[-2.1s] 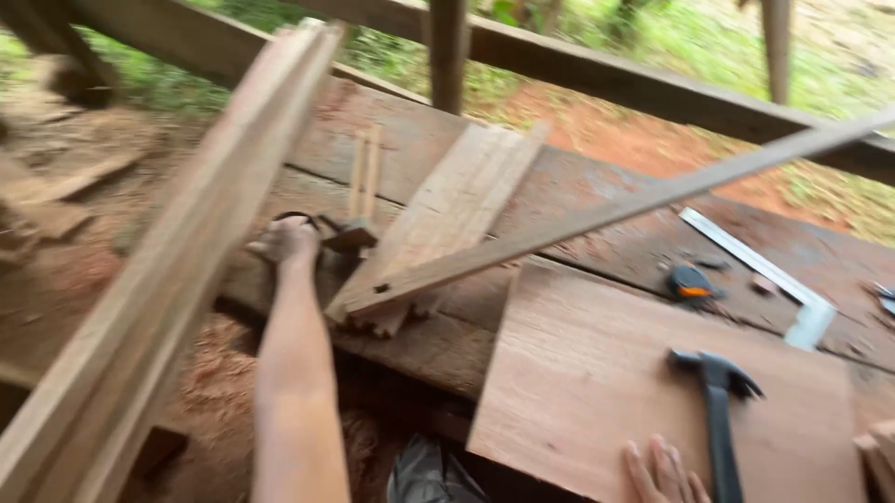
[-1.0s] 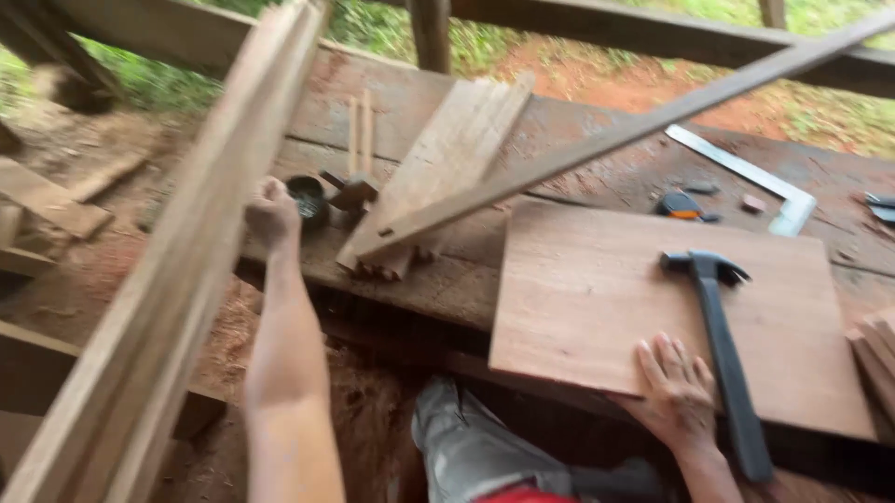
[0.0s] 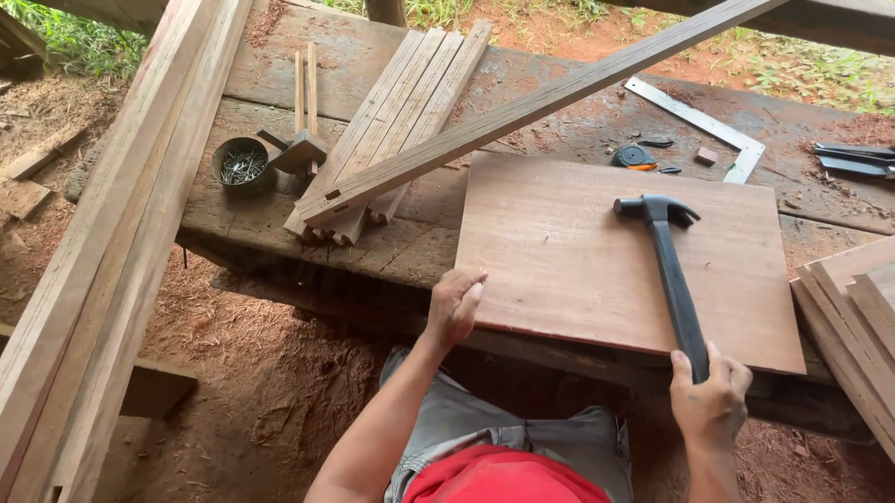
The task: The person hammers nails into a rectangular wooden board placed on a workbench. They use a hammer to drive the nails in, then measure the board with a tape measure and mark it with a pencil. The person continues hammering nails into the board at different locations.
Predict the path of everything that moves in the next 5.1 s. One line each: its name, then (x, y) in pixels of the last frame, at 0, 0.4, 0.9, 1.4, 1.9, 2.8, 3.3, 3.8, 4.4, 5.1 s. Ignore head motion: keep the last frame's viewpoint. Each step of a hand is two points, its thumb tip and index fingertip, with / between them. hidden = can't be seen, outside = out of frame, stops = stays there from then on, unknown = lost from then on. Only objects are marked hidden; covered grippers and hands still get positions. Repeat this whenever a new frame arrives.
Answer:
black claw hammer: (673, 277) (658, 283) (640, 286) (652, 283) (597, 340) (595, 366) (616, 358) (558, 305) (587, 291) (565, 306)
left hand: (478, 285)/(484, 275) (481, 279)/(484, 273) (468, 277)/(469, 270) (475, 285)/(475, 275) (472, 282)/(473, 277) (453, 287)/(454, 283) (473, 279)/(473, 274) (475, 281)/(474, 275) (481, 277)/(480, 271) (477, 279)/(474, 277)
right hand: (678, 354)/(714, 340) (648, 364)/(678, 342) (639, 355)/(615, 350) (635, 354)/(621, 349) (589, 395)/(596, 379) (580, 417)/(579, 402) (595, 401)/(596, 389) (574, 348)/(593, 307) (588, 345)/(610, 301) (574, 350)/(588, 305)

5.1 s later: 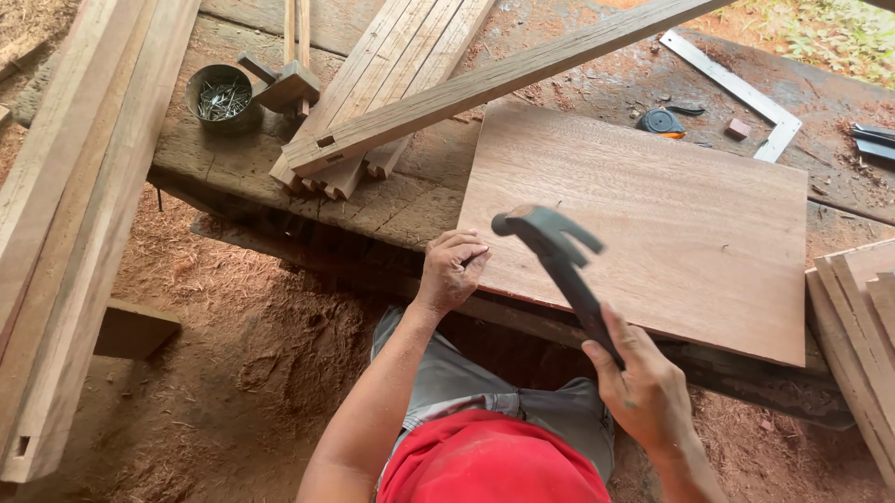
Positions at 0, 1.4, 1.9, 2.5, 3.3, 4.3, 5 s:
black claw hammer: (576, 291) (592, 300) (559, 302) (617, 278) (585, 281) (643, 308) (653, 225)
small metal nail: (482, 250) (482, 255) (483, 259) (483, 252) (481, 254) (476, 233) (476, 233)
left hand: (487, 253)/(484, 251) (486, 259)/(484, 257) (488, 265)/(486, 261) (487, 265)/(485, 260) (484, 262)/(484, 257) (469, 180)/(466, 161) (461, 180)/(455, 160)
right hand: (589, 341)/(612, 296) (596, 354)/(620, 312) (574, 362)/(586, 312) (614, 358)/(639, 318) (587, 351)/(602, 304) (641, 361)/(675, 327) (619, 305)/(638, 260)

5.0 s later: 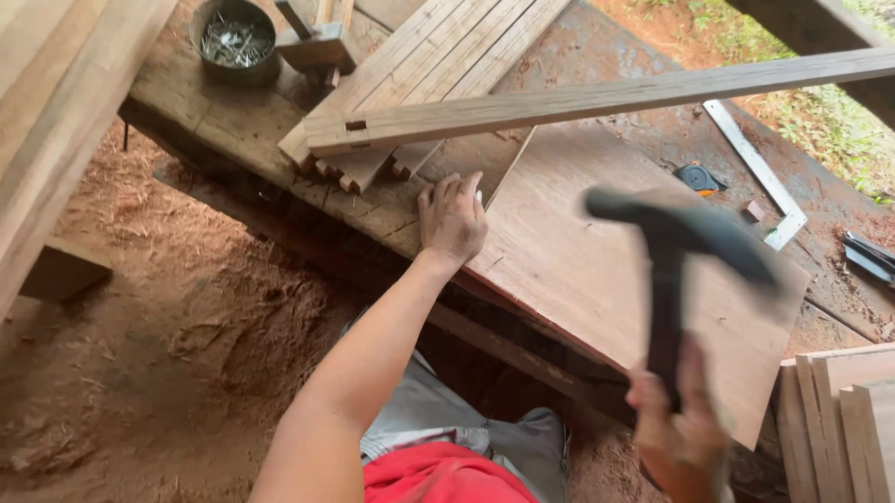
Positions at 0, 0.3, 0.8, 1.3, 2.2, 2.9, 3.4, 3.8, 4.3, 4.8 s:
black claw hammer: (666, 307) (570, 305) (588, 289) (617, 296) (622, 432) (756, 360) (673, 224) (597, 175) (676, 213) (800, 346)
rectangular wooden board: (632, 272) (632, 272) (632, 272) (632, 272) (632, 272) (610, 285) (616, 296) (618, 302) (607, 314) (607, 314)
small metal nail: (587, 228) (587, 228) (587, 228) (587, 228) (587, 228) (587, 228) (587, 228) (587, 228) (587, 228) (593, 268)
left hand: (475, 198)/(473, 175) (475, 196)/(474, 170) (473, 192)/(472, 165) (473, 196)/(473, 170) (483, 222)/(474, 196) (540, 183)/(540, 155) (576, 188)/(556, 137) (571, 171)/(554, 123) (559, 153)/(533, 139) (566, 151)/(546, 158)
right hand: (613, 379)/(639, 336) (584, 376)/(596, 326) (585, 359)/(598, 315) (587, 358)/(605, 321) (605, 477)/(626, 449) (761, 346)/(793, 333) (719, 144)/(682, 132) (579, 47)/(571, 66) (693, 40)/(641, 98) outside

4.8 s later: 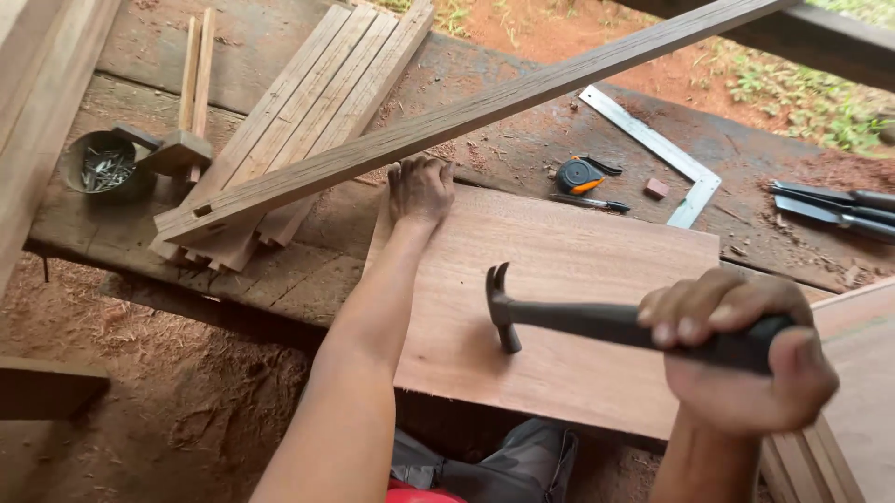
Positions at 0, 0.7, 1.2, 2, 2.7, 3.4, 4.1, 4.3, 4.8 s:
black claw hammer: (601, 321) (593, 425) (631, 378) (552, 380) (519, 304) (419, 272) (441, 252) (471, 239) (426, 241)
small metal nail: (468, 292) (487, 326) (346, 256) (374, 226) (376, 230) (380, 221) (361, 199) (372, 222) (372, 222)
left hand: (451, 167)/(441, 178) (480, 305)/(490, 306) (358, 244)/(357, 242) (388, 220)/(391, 216) (391, 224)/(394, 218) (392, 222)/(397, 218) (375, 206)/(387, 197) (367, 197)/(368, 192) (367, 206)/(346, 186)
right hand: (784, 369)/(701, 356) outside/(755, 491) outside/(770, 493) (543, 442)/(539, 439) (503, 389)/(520, 381) (435, 342)/(455, 290) (444, 346)/(472, 295) (457, 364)/(496, 306) (439, 335)/(461, 282)

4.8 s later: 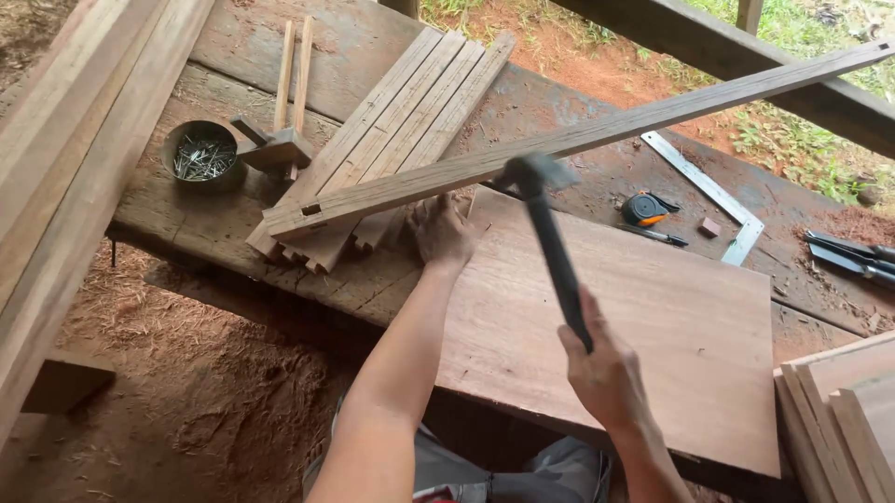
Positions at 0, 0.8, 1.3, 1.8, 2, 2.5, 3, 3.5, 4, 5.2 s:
black claw hammer: (555, 251) (574, 262) (558, 269) (537, 276) (576, 248) (559, 260) (586, 381) outside (764, 411) hidden
rectangular wooden board: (606, 321) (606, 321) (606, 321) (606, 321) (606, 321) (606, 321) (606, 321) (574, 325) (577, 332) (647, 368)
long wooden rail with mortise holes: (566, 141) (566, 141) (566, 141) (566, 141) (566, 141) (566, 141) (566, 141) (566, 141) (566, 141) (629, 167)
left hand: (471, 217)/(451, 197) (455, 212)/(446, 194) (456, 216)/(445, 197) (454, 213)/(444, 195) (456, 210)/(442, 190) (453, 210)/(448, 197) (471, 211)/(445, 193) (565, 433)/(573, 370) (536, 407)/(558, 385) (421, 211)/(386, 181)
right hand: (563, 338)/(585, 292) (586, 346)/(630, 306) (581, 341)/(623, 302) (568, 340)/(603, 303) (559, 334)/(580, 294) (551, 339)/(570, 299) (600, 458)/(627, 417) outside (698, 438)/(710, 452) unknown

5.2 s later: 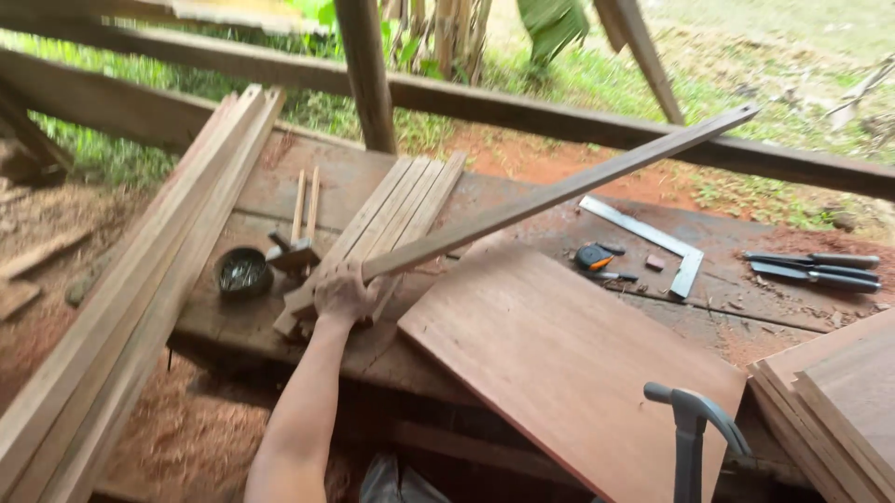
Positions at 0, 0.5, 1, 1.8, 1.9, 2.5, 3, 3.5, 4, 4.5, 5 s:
black claw hammer: hidden hidden (663, 454) (656, 483) (643, 473) (602, 445) (653, 467) (653, 443) (535, 335) (539, 304) (534, 303)
rectangular wooden board: (573, 363) (573, 363) (573, 363) (557, 359) (558, 350) (548, 312) (529, 313) (497, 318) (500, 308) stops
long wooden rail with mortise holes: (531, 207) (432, 229) (370, 196) (373, 227) stops
left hand: (385, 279)/(353, 260) (272, 393)/(229, 386) (322, 310)/(288, 303) (512, 397)/(469, 351) (501, 373)/(464, 331) (487, 327)/(464, 294) (557, 474)/(563, 476) (458, 462)/(463, 461) (497, 302)/(471, 274) (506, 297)/(473, 265) (522, 280)/(472, 256)

